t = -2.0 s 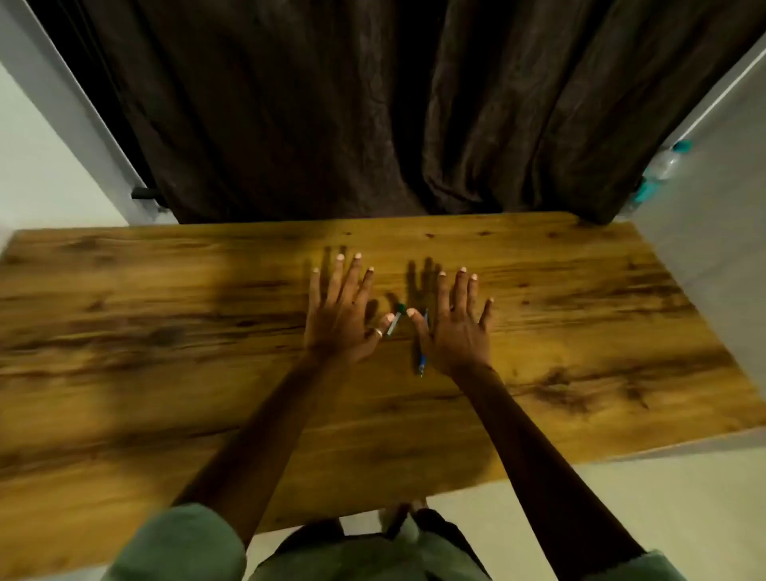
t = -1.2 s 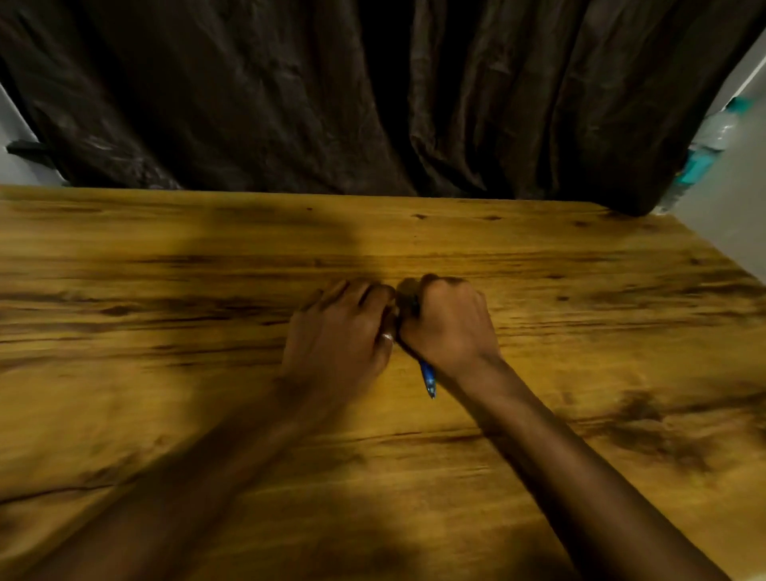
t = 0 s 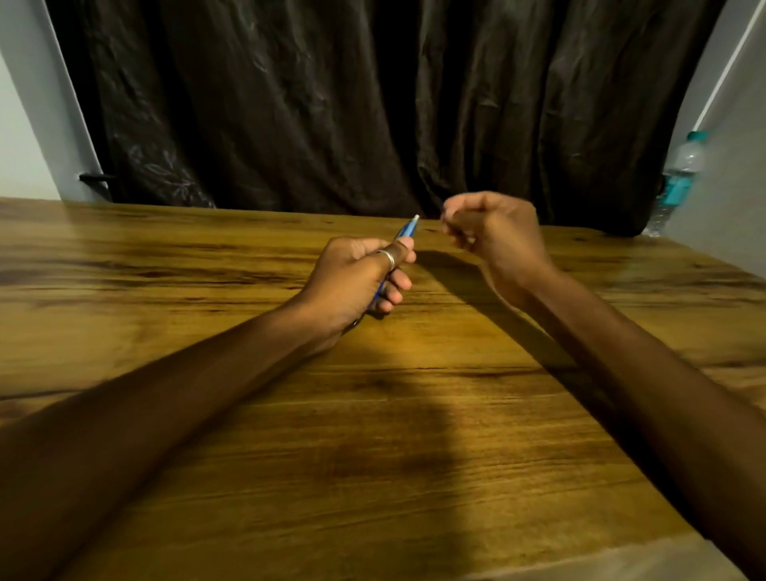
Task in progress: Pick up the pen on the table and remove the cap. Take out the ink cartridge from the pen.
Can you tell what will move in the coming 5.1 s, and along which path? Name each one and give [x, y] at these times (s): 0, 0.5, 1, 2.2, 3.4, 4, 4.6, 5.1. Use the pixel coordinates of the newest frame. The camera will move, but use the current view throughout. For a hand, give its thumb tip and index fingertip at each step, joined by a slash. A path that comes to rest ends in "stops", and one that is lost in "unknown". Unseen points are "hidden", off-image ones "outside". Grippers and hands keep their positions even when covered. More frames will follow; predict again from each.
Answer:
blue mechanical pencil: [385, 271] [374, 265] [379, 267] [383, 267] [380, 265] [361, 242] [364, 264] [343, 255]
green and white lead case: [387, 285] [387, 285] [387, 285] [387, 285] [387, 285] [387, 285] [382, 281] [364, 282]
small green case cap: [395, 274] [395, 274] [395, 274] [395, 274] [395, 274] [395, 274] [388, 275] [377, 279]
tiny white eraser plug: [416, 217] [404, 209] [410, 213] hidden [435, 305] stops
left hand: [407, 239]/[417, 259] [394, 233]/[406, 247] [399, 236]/[409, 251] [404, 250]/[415, 262] [397, 241]/[410, 255] [386, 240]/[382, 255] [388, 276]/[368, 282] [364, 276]/[357, 271]
right hand: [450, 222]/[445, 211] [422, 288]/[415, 288] [428, 287]/[414, 282] [422, 220]/[417, 229] [434, 292]/[431, 293] [420, 221]/[420, 231] [417, 235]/[418, 232] [413, 228]/[410, 230]

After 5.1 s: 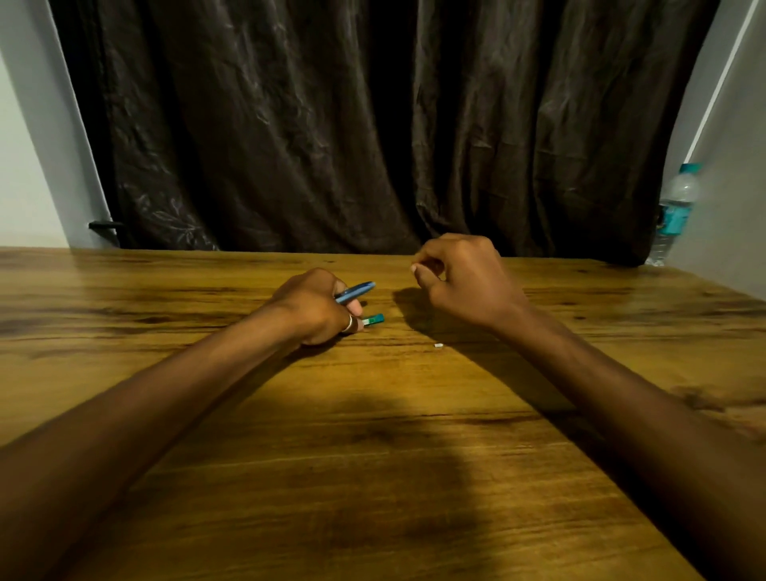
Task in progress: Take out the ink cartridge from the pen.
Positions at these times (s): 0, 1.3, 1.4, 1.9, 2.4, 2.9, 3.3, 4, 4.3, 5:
blue mechanical pencil: [342, 297] [320, 262] [322, 263] [329, 264] [340, 271] [317, 238] [308, 232] [325, 254] [335, 273] [316, 278]
green and white lead case: [365, 322] [337, 282] [339, 283] [346, 286] [361, 288] [360, 264] [351, 257] [359, 274] [358, 293] [338, 301]
left hand: [365, 316]/[358, 312] [345, 272]/[340, 266] [348, 276]/[343, 268] [355, 280]/[350, 272] [362, 286]/[366, 279] [361, 252]/[347, 241] [354, 239]/[340, 234] [359, 274]/[355, 271] [362, 298]/[362, 296] [339, 306]/[338, 302]
right hand: [412, 267]/[410, 269] [383, 312]/[367, 304] [383, 316]/[366, 307] [395, 266]/[389, 262] [388, 283]/[380, 274] [391, 287]/[381, 273] [378, 292]/[366, 278] [391, 280]/[385, 267] [390, 279]/[388, 264] [419, 263]/[420, 246]

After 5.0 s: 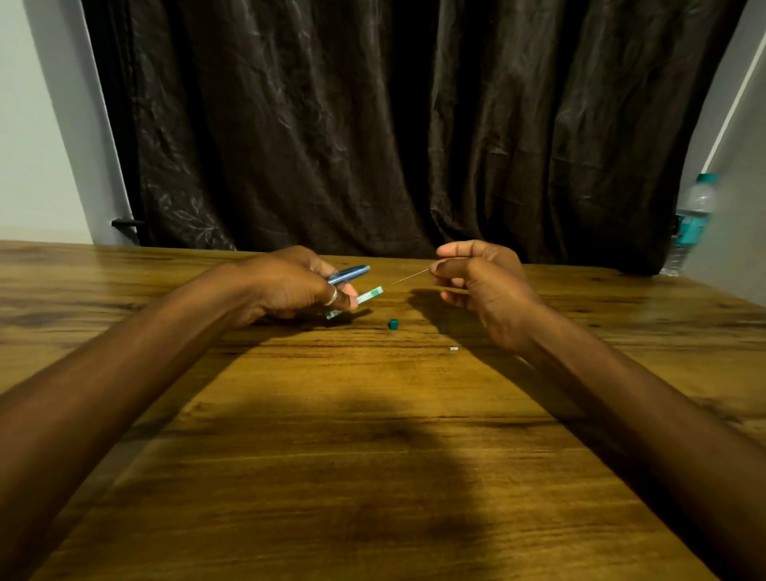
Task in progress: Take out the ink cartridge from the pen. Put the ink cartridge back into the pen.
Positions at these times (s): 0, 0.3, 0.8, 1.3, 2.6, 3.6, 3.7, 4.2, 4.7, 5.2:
blue mechanical pencil: [335, 279] [351, 307] [352, 308] [357, 279] [357, 300] [355, 280] [346, 290] [355, 312] [351, 305] [349, 293]
green and white lead case: [356, 302] [369, 331] [373, 333] [367, 333] [367, 333] [367, 333] [367, 333] [374, 333] [370, 333] [378, 317]
small green case cap: [394, 323] [394, 323] [394, 323] [394, 323] [394, 323] [394, 323] [394, 323] [396, 315] [399, 306] [402, 298]
thin pencil lead: [410, 277] [420, 272] [413, 277] [415, 261] [406, 272] hidden hidden hidden hidden hidden
left hand: [357, 307]/[355, 303] [370, 335]/[369, 333] [385, 328]/[373, 328] [369, 265]/[393, 258] [386, 278]/[396, 283] [384, 289]/[380, 287] [383, 306]/[373, 300] [377, 336]/[376, 326] [372, 338]/[371, 328] [376, 320]/[374, 315]
right hand: [436, 266]/[437, 249] [444, 263]/[445, 247] [438, 266]/[440, 251] [439, 254]/[444, 235] [410, 272]/[415, 253] [411, 281]/[402, 268] [406, 299]/[392, 286] [401, 322]/[384, 322] [405, 309]/[397, 315] [411, 298]/[406, 288]

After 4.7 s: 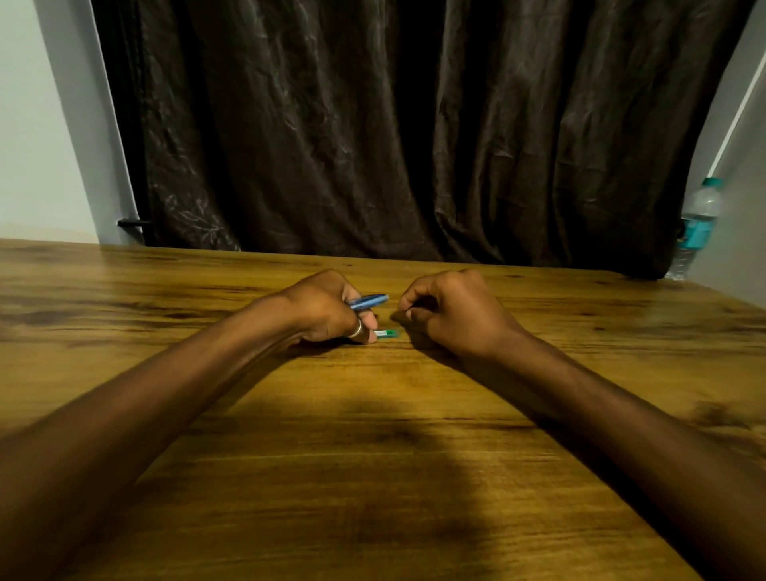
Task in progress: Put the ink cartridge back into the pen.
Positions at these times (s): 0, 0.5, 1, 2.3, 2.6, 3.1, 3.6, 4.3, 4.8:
blue mechanical pencil: [356, 305] [354, 294] [353, 280] [359, 307] [360, 297] [383, 291] [390, 299] [388, 304] [380, 305]
green and white lead case: [375, 334] [382, 318] [386, 298] [383, 322] [388, 322] [379, 325] stops
small green case cap: [404, 307] [407, 299] [405, 292] [396, 320] stops
tiny white eraser plug: [458, 350] [458, 350] [458, 350] [458, 350] [458, 350] [445, 317] [431, 280] [422, 288] [415, 294]
left hand: [377, 339]/[375, 329] [380, 321]/[378, 316] [382, 303]/[386, 298] [384, 318]/[372, 318] [399, 310]/[371, 316] [401, 276]/[411, 281] [411, 282]/[425, 285] [408, 293]/[417, 298] [400, 294]/[410, 300]
right hand: [410, 310]/[401, 316] [416, 299]/[410, 289] [414, 294]/[414, 280] [435, 299]/[437, 299] [455, 322]/[451, 319] [461, 347]/[454, 349] [441, 285]/[433, 273] [438, 289]/[432, 270] [447, 319]/[441, 310]

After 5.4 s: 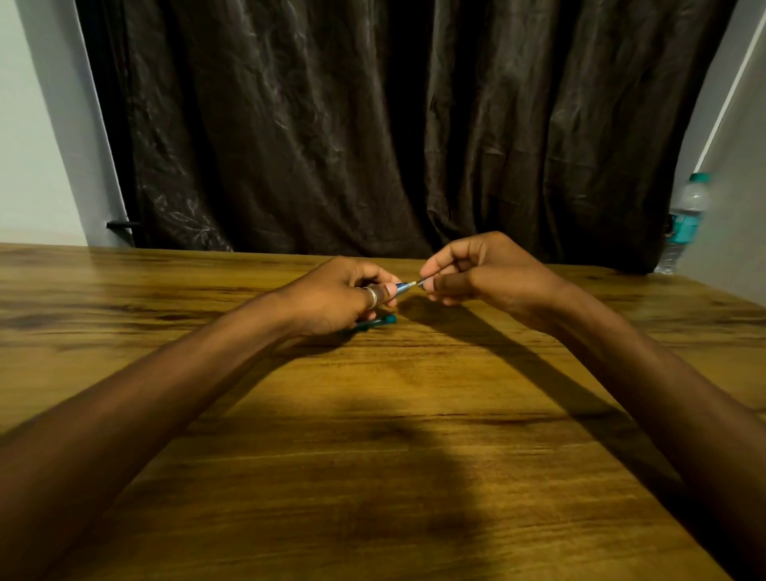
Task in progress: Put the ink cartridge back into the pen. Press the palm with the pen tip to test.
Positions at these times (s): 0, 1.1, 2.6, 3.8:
blue mechanical pencil: [373, 300] [384, 293] [465, 290] [467, 290]
small translucent pencil cap: [423, 280] [409, 279] [483, 237] [484, 235]
left hand: [395, 285]/[406, 289] [400, 277]/[411, 280] [416, 252]/[463, 342] [421, 259]/[465, 340]
right hand: [434, 288]/[427, 280] [416, 282]/[409, 277] [479, 226]/[473, 247] [479, 225]/[472, 247]

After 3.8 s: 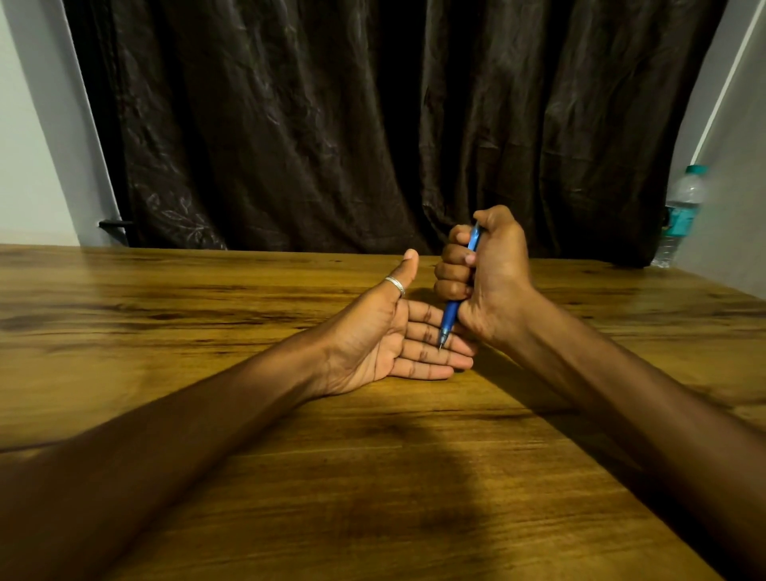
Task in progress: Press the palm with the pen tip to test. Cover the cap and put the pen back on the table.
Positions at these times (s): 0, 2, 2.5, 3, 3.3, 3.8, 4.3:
blue mechanical pencil: [461, 285] hidden hidden [466, 286] [465, 286] [448, 260] [425, 252]
small translucent pencil cap: [478, 229] hidden hidden [480, 230] [480, 230] [469, 208] [437, 203]
left hand: [414, 254]/[460, 335] [441, 351]/[469, 333] [430, 356]/[463, 335] [441, 360]/[469, 331] [448, 360]/[468, 330] [437, 294]/[449, 304] [390, 266]/[395, 281]

